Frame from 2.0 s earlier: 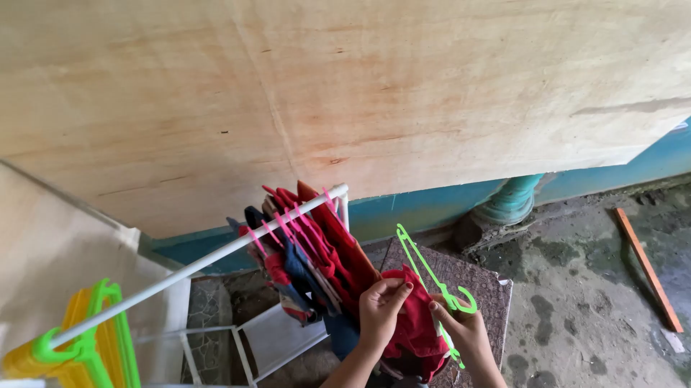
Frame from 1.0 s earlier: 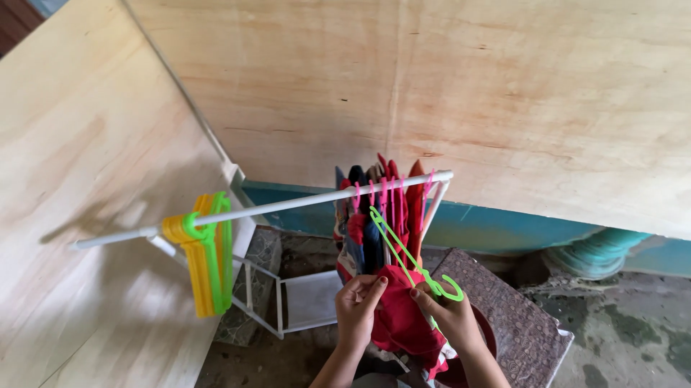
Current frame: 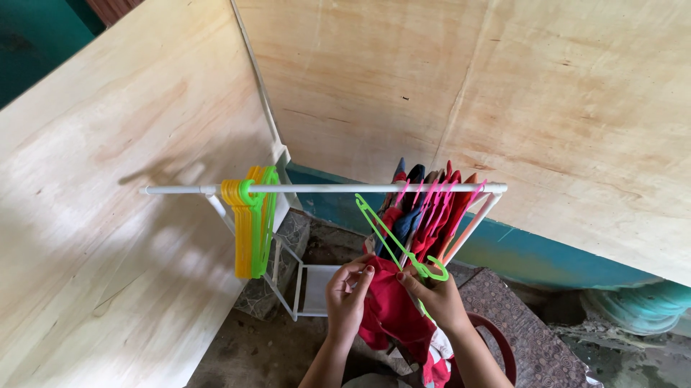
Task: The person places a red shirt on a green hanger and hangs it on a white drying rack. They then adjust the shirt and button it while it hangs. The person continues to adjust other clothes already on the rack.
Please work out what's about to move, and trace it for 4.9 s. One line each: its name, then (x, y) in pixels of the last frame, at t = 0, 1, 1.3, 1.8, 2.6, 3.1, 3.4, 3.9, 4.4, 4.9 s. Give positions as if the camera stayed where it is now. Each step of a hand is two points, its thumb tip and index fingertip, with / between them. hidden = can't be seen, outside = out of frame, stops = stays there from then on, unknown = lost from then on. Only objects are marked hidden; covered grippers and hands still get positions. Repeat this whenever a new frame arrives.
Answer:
red and white shirt: (395, 313) (357, 288) (354, 285) (345, 277) (323, 260) (336, 271) (336, 273) (335, 272) (346, 284) (364, 296)
green plastic hanger: (410, 262) (361, 234) (353, 226) (344, 214) (357, 229) (366, 237) (364, 238) (366, 240) (369, 239) (376, 235)
left hand: (372, 274)/(373, 268) (315, 246)/(316, 242) (309, 242)/(308, 239) (294, 224)/(294, 226) (287, 215)/(287, 217) (289, 217)/(289, 218) (294, 217)/(295, 219) (297, 218)/(297, 219) (311, 226)/(312, 224) (337, 236)/(339, 233)
right hand: (404, 278)/(400, 280) (355, 255)/(353, 253) (348, 246)/(344, 246) (331, 234)/(334, 232) (342, 258)/(345, 243) (357, 270)/(358, 245) (353, 264)/(355, 242) (351, 259)/(352, 251) (355, 259)/(357, 254) (360, 254)/(364, 249)

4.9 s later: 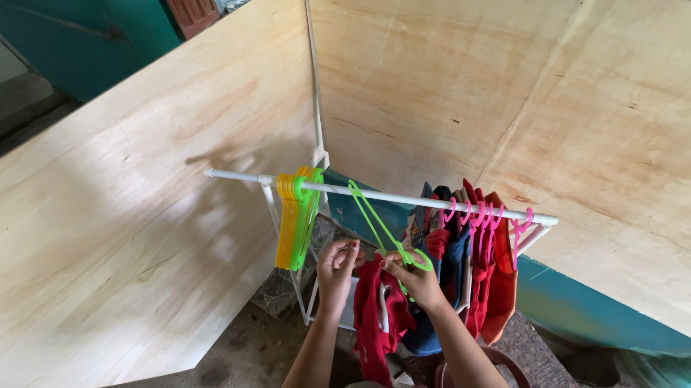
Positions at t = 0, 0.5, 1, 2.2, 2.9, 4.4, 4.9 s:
red and white shirt: (378, 307) (373, 302) (378, 298) (356, 287) (362, 286) (377, 270) (368, 283)
green plastic hanger: (396, 249) (398, 246) (408, 241) (419, 271) (407, 280) (411, 264) (406, 264)
left hand: (357, 245)/(358, 242) (374, 256)/(376, 255) (374, 261)/(377, 262) (348, 239)/(350, 237) (361, 236)/(362, 232) (371, 238)/(374, 234) (376, 238)/(378, 225)
right hand: (379, 265)/(382, 261) (381, 261)/(384, 258) (392, 257)/(395, 252) (435, 274)/(428, 270) (417, 279)/(411, 275) (420, 258)/(408, 262) (415, 260)/(412, 283)

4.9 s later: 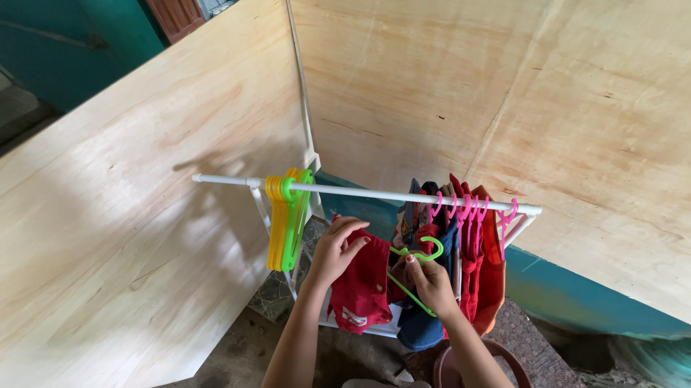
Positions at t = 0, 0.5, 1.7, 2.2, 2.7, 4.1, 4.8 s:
red and white shirt: (362, 282) (361, 287) (337, 288) (337, 291) (342, 289) (333, 287) (350, 291)
green plastic hanger: (398, 262) (395, 264) (377, 271) (375, 275) (382, 275) (358, 267) (357, 245)
left hand: (367, 238)/(369, 224) (366, 244)/(366, 240) (334, 243)/(334, 240) (332, 244)/(333, 242) (340, 243)/(340, 240) (308, 248)/(309, 244) (313, 247)/(307, 244)
right hand: (408, 257)/(406, 280) (406, 258)/(406, 287) (404, 255)/(390, 259) (379, 271)/(373, 261) (368, 272)/(369, 264) (378, 258)/(377, 254) (390, 249)/(387, 248)

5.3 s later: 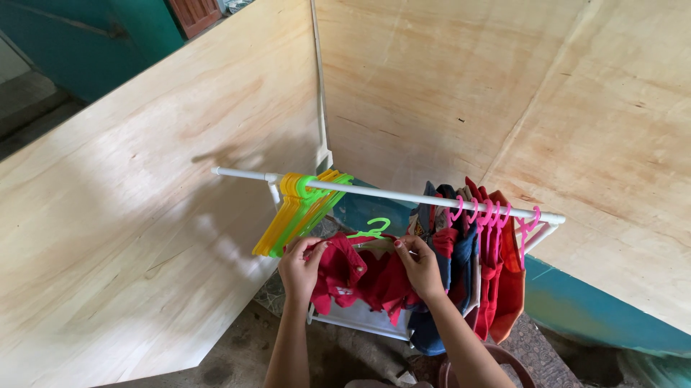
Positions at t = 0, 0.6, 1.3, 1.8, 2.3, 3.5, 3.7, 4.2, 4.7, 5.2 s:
red and white shirt: (362, 278) (363, 276) (369, 283) (385, 288) (401, 284) (411, 277) (410, 278) (411, 283) (419, 287) (423, 290)
green plastic hanger: (369, 236) (364, 236) (370, 244) (390, 243) (414, 237) (428, 223) stops
left hand: (327, 243)/(320, 243) (323, 242)/(317, 244) (329, 243)/(326, 241) (347, 242)/(347, 234) (385, 257)/(378, 242) (397, 269)/(396, 250) (393, 268)/(391, 250) stops
right hand: (398, 243)/(396, 244) (405, 244)/(415, 229) (413, 262)/(412, 262) (431, 270)/(427, 268) (446, 277)/(441, 276) (446, 269)/(451, 265) (440, 280)/(449, 270) (438, 306)/(453, 276) (450, 329)/(461, 307) (455, 341)/(462, 308)

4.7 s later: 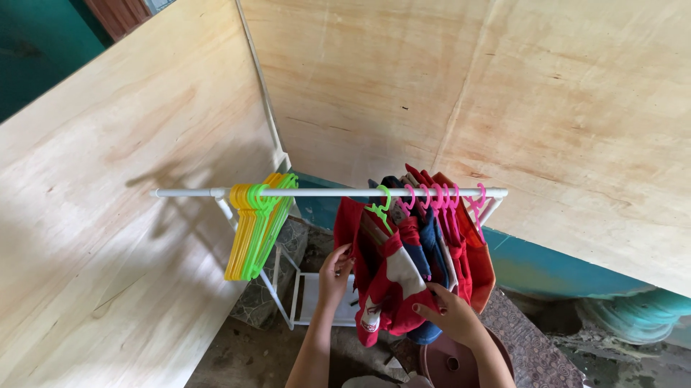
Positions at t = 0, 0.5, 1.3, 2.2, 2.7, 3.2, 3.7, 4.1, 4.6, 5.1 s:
left hand: (354, 262)/(351, 246) (356, 262)/(352, 245) (355, 261)/(351, 244) (355, 260)/(351, 243) (356, 260)/(352, 245) (365, 260)/(361, 247) (363, 249)/(365, 245) (366, 244)/(368, 240) stops
right hand: (417, 310)/(426, 287) (423, 321)/(427, 288) (421, 336)/(417, 312) (417, 337)/(419, 292) (419, 321)/(434, 288) (429, 292)/(435, 283) (385, 265)/(385, 250) (388, 250)/(386, 237) (392, 242)/(387, 227) (394, 243)/(388, 226)

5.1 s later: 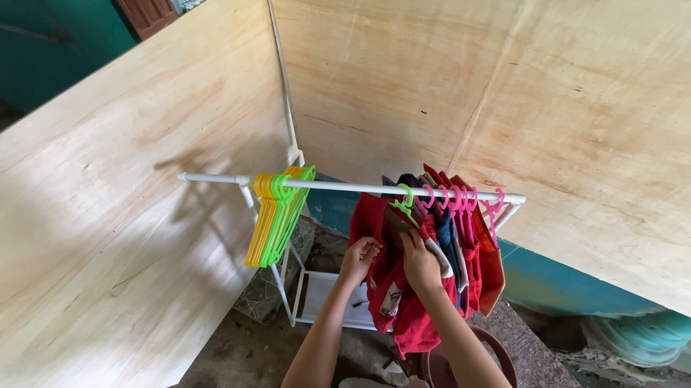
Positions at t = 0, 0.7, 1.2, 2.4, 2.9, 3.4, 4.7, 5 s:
left hand: (376, 246)/(380, 245) (376, 246)/(381, 246) (379, 246)/(385, 245) (381, 251)/(389, 251) (386, 254)/(390, 255) stops
right hand: (406, 248)/(400, 231) (403, 249)/(401, 248) (399, 253)/(392, 248) (388, 261)/(400, 253) (400, 263)/(400, 257) (401, 259)/(401, 254) (395, 259)/(394, 254) (398, 258)/(393, 256)

